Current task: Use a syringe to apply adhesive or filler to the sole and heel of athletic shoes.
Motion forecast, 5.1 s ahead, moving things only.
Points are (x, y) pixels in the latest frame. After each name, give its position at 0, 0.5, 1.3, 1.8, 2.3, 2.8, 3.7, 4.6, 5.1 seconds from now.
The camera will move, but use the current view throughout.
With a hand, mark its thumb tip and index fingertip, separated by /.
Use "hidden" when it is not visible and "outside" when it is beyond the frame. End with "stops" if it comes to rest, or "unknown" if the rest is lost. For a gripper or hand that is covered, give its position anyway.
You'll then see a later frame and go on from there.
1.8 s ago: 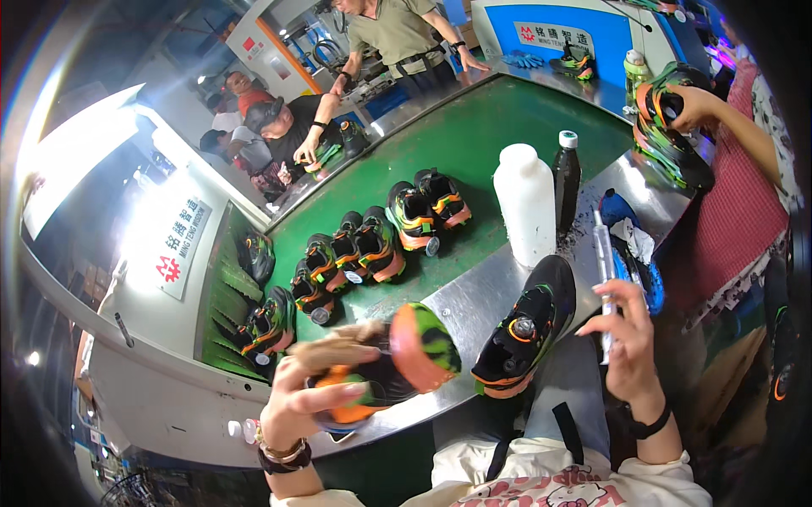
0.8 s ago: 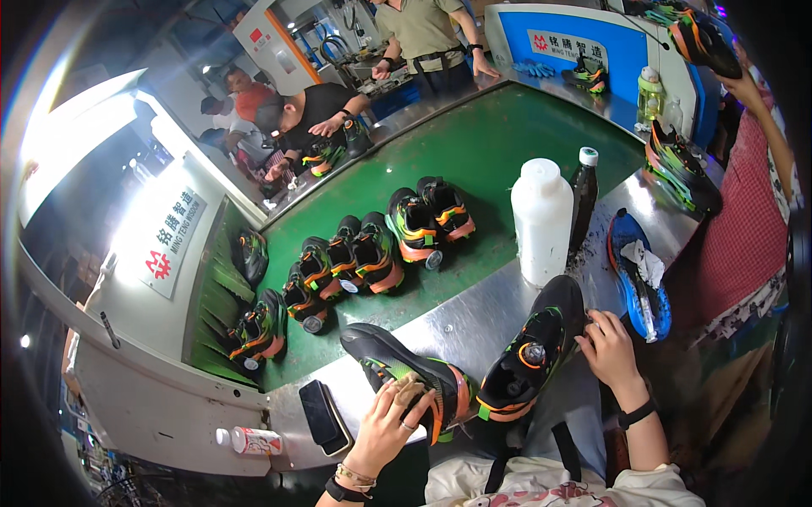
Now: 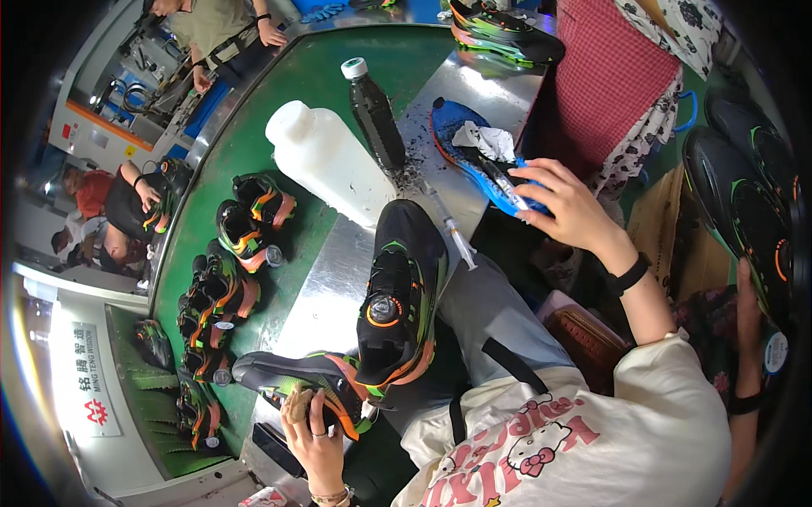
black, green and orange sneaker: (304, 384) (306, 390) (323, 406) (326, 404) (319, 402) (318, 397) (321, 405) stops
syringe with black filler: (501, 180) (499, 178) (495, 304) (500, 270) (560, 165) (567, 176) (507, 332) (466, 374) (372, 407)
left hand: (330, 423)/(320, 392) (332, 426)/(322, 396) (346, 436)/(343, 426) (359, 428)/(352, 417) (352, 424)/(344, 412) (348, 423)/(328, 402) (355, 439)/(342, 418) (351, 440)/(340, 424) (351, 438)/(344, 428)
right hand: (523, 216)/(521, 194) (510, 212)/(514, 204) (588, 332)/(577, 369) (578, 304)/(547, 329) (557, 148)/(546, 140) (604, 138)/(571, 173) (570, 374)/(535, 366) (461, 412)/(482, 413) (363, 455)/(406, 458)

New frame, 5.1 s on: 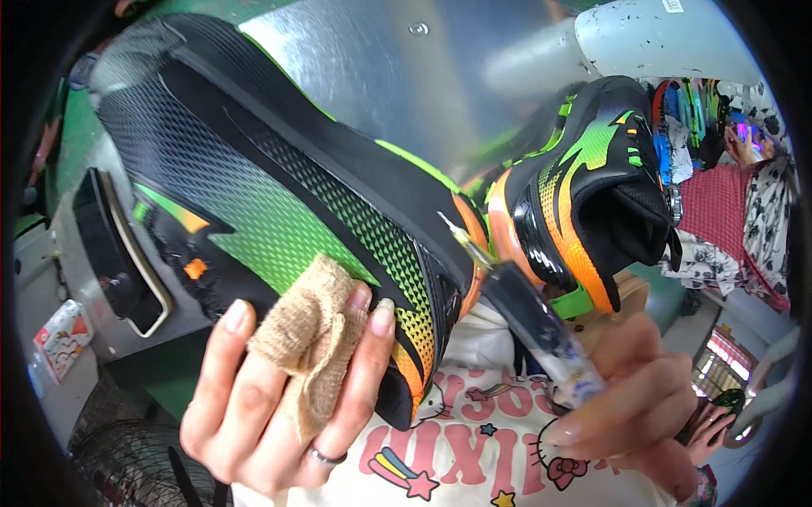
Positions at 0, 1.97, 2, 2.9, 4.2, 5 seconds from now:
black, green and orange sneaker: (285, 209) (298, 290) (291, 298) (318, 300) (275, 304) (291, 236)
syringe with black filler: (535, 323) (532, 349) (530, 351) (497, 381) (669, 239) (656, 214)
left hand: (345, 331)/(361, 311) (279, 416)/(284, 375) (275, 423)/(279, 383) (260, 399)/(280, 355) (285, 408)/(179, 342) (275, 447)/(319, 448)
right hand: (663, 468)/(574, 448) (651, 449)/(628, 455) (643, 454)/(622, 459) (613, 472)/(576, 471) (691, 267)/(653, 253) (687, 229)/(647, 233)

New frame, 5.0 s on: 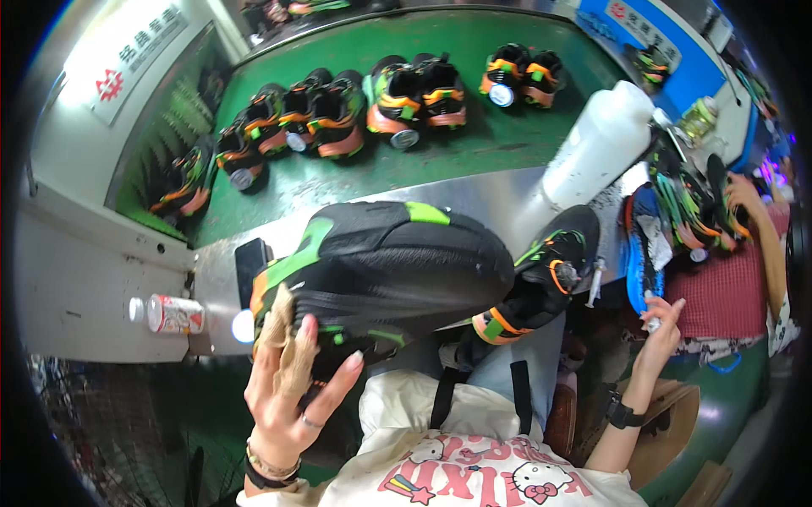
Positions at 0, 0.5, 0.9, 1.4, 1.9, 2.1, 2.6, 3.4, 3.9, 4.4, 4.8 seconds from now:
black, green and orange sneaker: (381, 273) (415, 285) (395, 241) (410, 236) (410, 241) (412, 242) (412, 243) (412, 233) (404, 225) (381, 219) (453, 193)
syringe with black filler: (650, 302) (654, 311) (659, 316) (532, 222) (506, 224) (507, 227) (522, 240) (485, 167) (469, 176) (639, 201) (673, 269)
left hand: (333, 376)/(361, 356) (335, 367)/(355, 349) (329, 284)/(383, 260) (342, 270)/(405, 217) (329, 272)/(378, 222) (321, 270)/(375, 226) (329, 268)/(379, 223) (347, 268)/(403, 217) (349, 266)/(401, 212) (367, 258)/(402, 205) (457, 208)/(466, 156)
right hand: (681, 302)/(647, 321) (682, 316)/(647, 331) (699, 323)/(656, 336) (628, 206)/(597, 268) (575, 188)/(564, 263) (570, 191)/(568, 262) (588, 198)/(592, 267) (504, 208)/(485, 180) (487, 224)/(472, 213) (661, 254)/(633, 253) (668, 294)/(658, 286)

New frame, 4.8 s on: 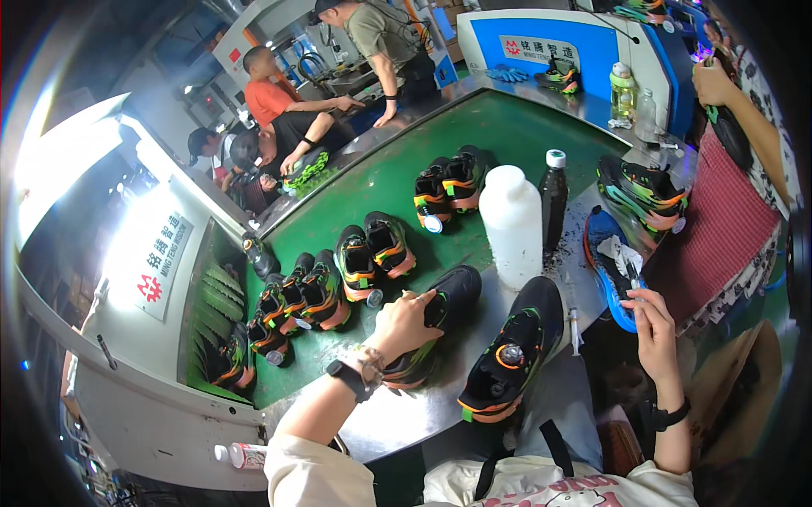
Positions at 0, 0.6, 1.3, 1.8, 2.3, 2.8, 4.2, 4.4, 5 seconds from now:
black, green and orange sneaker: (431, 323) (444, 329) (463, 329) (464, 327) (360, 309) (437, 109) (479, 161) stops
black, green and orange sneaker: (511, 352) (511, 352) (511, 352) (511, 351) (412, 323) (468, 126) (509, 157) stops
syringe with black filler: (636, 281) (634, 306) (632, 300) (632, 308) (636, 310) (634, 307) (639, 326) (639, 300) (644, 274)
left hand: (438, 333)/(431, 290) (409, 372)/(390, 338) (479, 382)/(469, 320) (469, 384)/(471, 342) (370, 379)/(359, 349) (425, 136)/(420, 116) (442, 305)/(446, 279) (437, 404)/(431, 374) (408, 407)/(410, 397)
right hand: (640, 307)/(629, 305) (644, 316)/(630, 326) (623, 323)/(627, 305) (627, 325)/(632, 316) (626, 333)/(629, 326) (622, 335)/(624, 330) (634, 351)/(635, 346) (629, 334)/(631, 321) (646, 298)/(641, 286)

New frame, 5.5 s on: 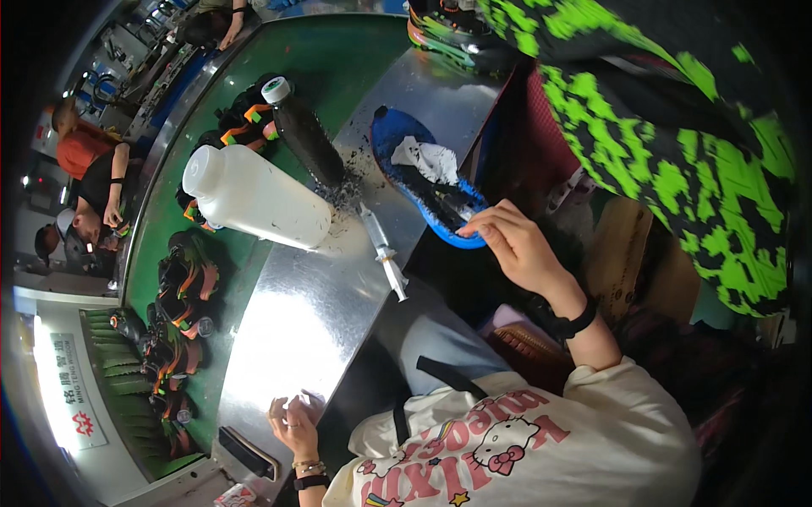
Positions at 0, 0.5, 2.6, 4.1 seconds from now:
syringe with black filler: (463, 213) (455, 190) (469, 217) (485, 226)
black, green and orange sneaker: hidden hidden (296, 327) (378, 336)
left hand: (293, 407)/(295, 399) (308, 402)/(308, 392) (322, 428)/(285, 416) (443, 405)/(451, 384)
right hand: (479, 227)/(472, 232) (483, 204)/(471, 206) (499, 199)/(474, 225) (536, 224)/(499, 250)

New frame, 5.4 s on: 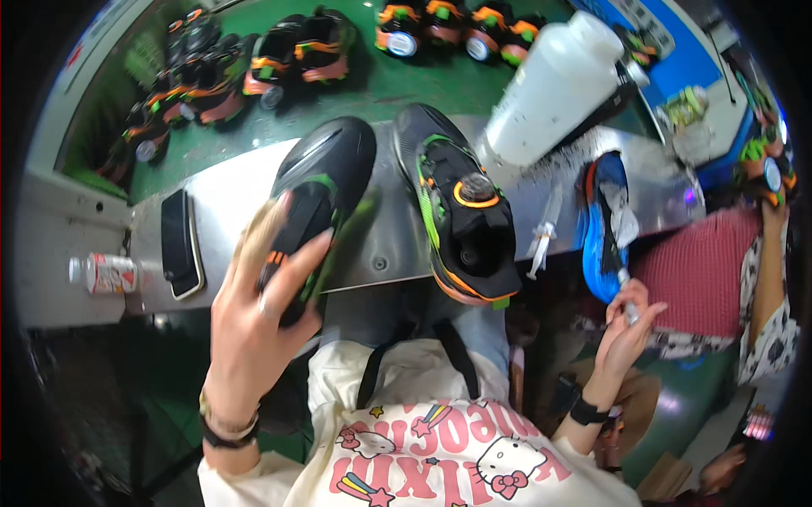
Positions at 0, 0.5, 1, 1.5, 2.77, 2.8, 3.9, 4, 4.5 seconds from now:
syringe with black filler: (625, 289) (623, 292) (626, 283) (622, 281) (615, 250) stops
black, green and orange sneaker: (315, 209) (300, 259) (341, 285) (356, 310) (287, 274) (288, 272) (310, 250) (301, 254) (345, 205)
left hand: (302, 300)/(321, 241) (252, 371)/(284, 367) (294, 429)/(275, 408) (283, 441)/(308, 457) (245, 359)/(208, 304) (249, 358)/(214, 306) (287, 271)/(275, 260) (285, 268)/(278, 255) (383, 299)/(405, 233)
right hand: (664, 304)/(624, 297) (663, 307)/(621, 302) (666, 299)/(627, 297) (665, 292)/(624, 291) (632, 257)/(618, 253) (632, 257)/(618, 254) (519, 277)/(532, 239) (514, 273)/(525, 235) (503, 244)/(519, 213)

